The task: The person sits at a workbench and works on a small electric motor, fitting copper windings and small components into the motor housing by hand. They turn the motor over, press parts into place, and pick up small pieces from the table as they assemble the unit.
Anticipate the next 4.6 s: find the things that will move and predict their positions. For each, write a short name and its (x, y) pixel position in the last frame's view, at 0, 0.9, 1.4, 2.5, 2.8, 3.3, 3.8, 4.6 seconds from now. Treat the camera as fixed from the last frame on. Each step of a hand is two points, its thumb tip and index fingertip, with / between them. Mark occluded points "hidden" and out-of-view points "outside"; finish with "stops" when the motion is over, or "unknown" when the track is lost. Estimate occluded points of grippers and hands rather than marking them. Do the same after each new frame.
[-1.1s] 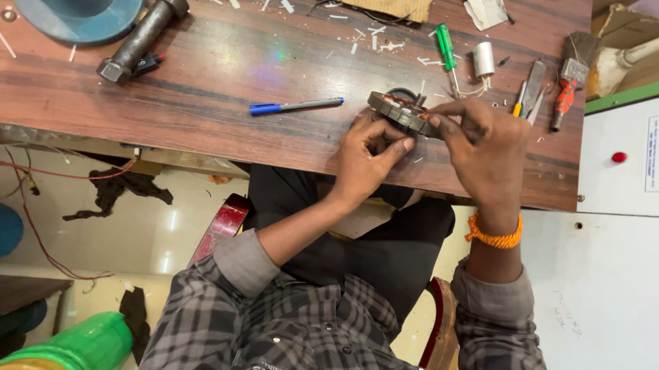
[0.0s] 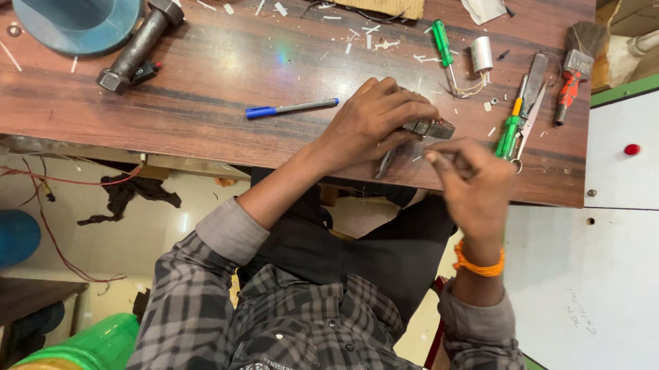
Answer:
round motor stator with copper windings: (414, 123) (406, 111) (411, 113) (408, 110) (407, 110) (412, 114) (417, 122) (412, 110)
thin copper wire: (425, 145) hidden hidden hidden hidden (443, 102) hidden hidden
left hand: (413, 141)/(438, 108) (409, 138)/(403, 138) (425, 146)/(430, 124) (405, 149)/(401, 143) (409, 138)/(405, 140) (420, 143)/(414, 140) (414, 138)/(449, 93) (414, 153)/(411, 144)
right hand: (431, 156)/(437, 152) (436, 120)/(442, 117) (456, 108)/(458, 106) (440, 168)/(445, 164) (435, 107)/(443, 106) (460, 111)/(465, 111) (464, 163)/(463, 155) (448, 154)/(452, 149)

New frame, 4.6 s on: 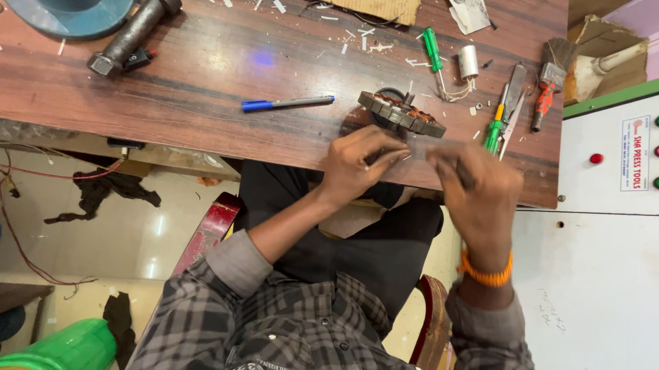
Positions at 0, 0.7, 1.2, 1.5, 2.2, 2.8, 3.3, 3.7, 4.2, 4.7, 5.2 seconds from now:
round motor stator with copper windings: (402, 114) (404, 111) (403, 112) (419, 125) (412, 120) (400, 115) (406, 116) (404, 115) (404, 117) (411, 125) (409, 124)
thin copper wire: hidden (424, 97) (435, 97) hidden hidden hidden (425, 97) (424, 96) (432, 99) (439, 145) (433, 144)
left hand: (403, 155)/(401, 147) (408, 139)/(407, 143) (409, 137)/(407, 137) (424, 143)/(455, 109) (401, 144)/(439, 131) (403, 145)/(396, 141) (413, 142)/(404, 146) (408, 141)/(401, 149) (414, 142)/(410, 137) (409, 143)/(438, 94) (398, 137)/(426, 104)
right hand: (436, 157)/(440, 152) (433, 96)/(436, 95) (454, 112)/(458, 112) (470, 140)/(472, 137) (410, 164)/(408, 157) (437, 139)/(441, 133) (438, 98)/(439, 96) (435, 95)/(437, 94) (454, 111)/(457, 112) (452, 158)/(454, 155) (438, 159)/(440, 156)

